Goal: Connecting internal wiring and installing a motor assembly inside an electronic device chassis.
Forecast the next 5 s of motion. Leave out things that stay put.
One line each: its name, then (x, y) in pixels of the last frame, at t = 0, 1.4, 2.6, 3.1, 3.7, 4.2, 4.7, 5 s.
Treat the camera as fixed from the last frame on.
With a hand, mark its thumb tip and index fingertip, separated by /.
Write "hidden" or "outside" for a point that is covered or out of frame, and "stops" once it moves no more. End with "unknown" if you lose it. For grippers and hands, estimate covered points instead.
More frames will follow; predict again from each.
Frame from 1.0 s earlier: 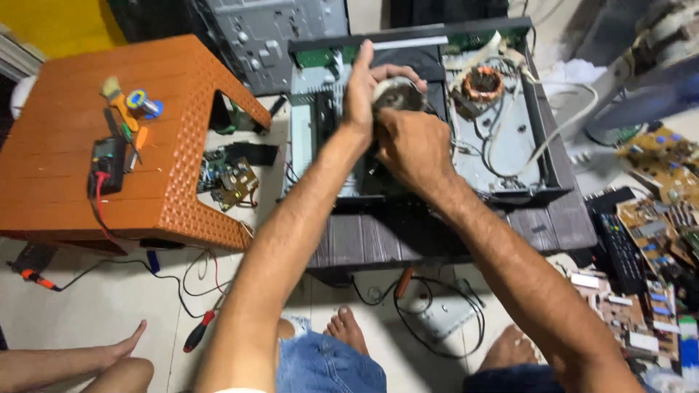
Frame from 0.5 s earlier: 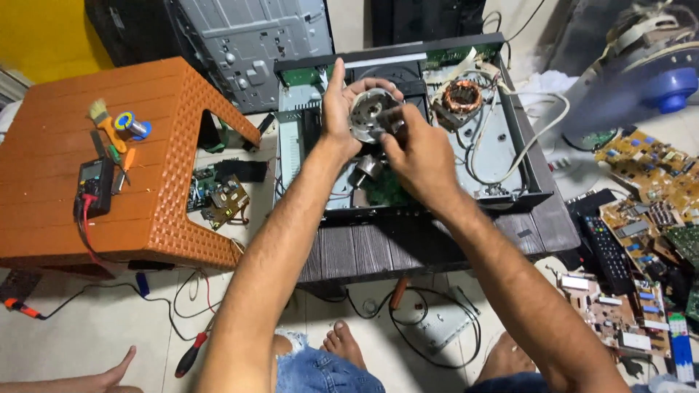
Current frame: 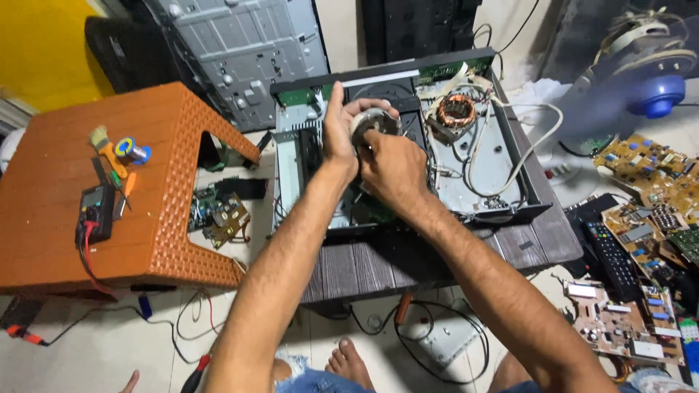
left hand: (333, 86)/(383, 105) (327, 81)/(385, 103) (321, 83)/(384, 103) (317, 81)/(382, 101) (319, 83)/(384, 103) (321, 84)/(388, 104) (319, 89)/(385, 107) (323, 83)/(374, 101)
right hand: (365, 153)/(369, 156) (368, 150)/(370, 153) (367, 150)/(373, 153) (374, 144)/(374, 134) (365, 147)/(366, 141) (366, 150)/(368, 143) (366, 155)/(370, 150) (374, 165)/(369, 161)

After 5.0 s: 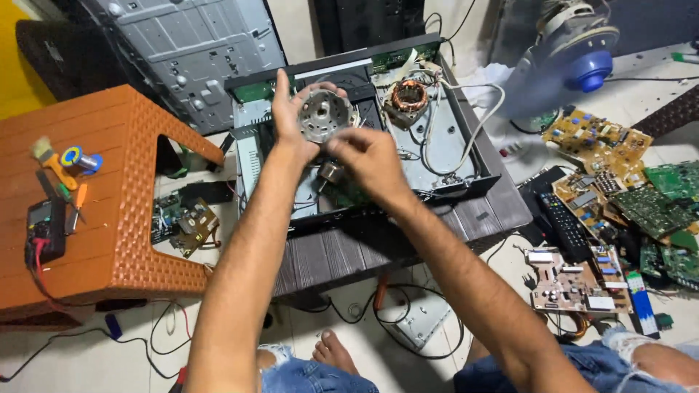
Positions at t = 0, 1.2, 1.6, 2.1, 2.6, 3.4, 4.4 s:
black smartphone: hidden (547, 362) (549, 367) (559, 364) (692, 304) outside (661, 301)
left hand: (277, 71)/(329, 86) (321, 84)/(337, 80) (323, 89)/(338, 86) (323, 92)/(339, 90) (323, 85)/(340, 83) stops
right hand: (334, 147)/(329, 144) (558, 364)/(589, 385) (532, 363)/(563, 385) (565, 363)/(558, 355) (669, 327)/(698, 312) (677, 327)/outside (646, 322)/(673, 306)

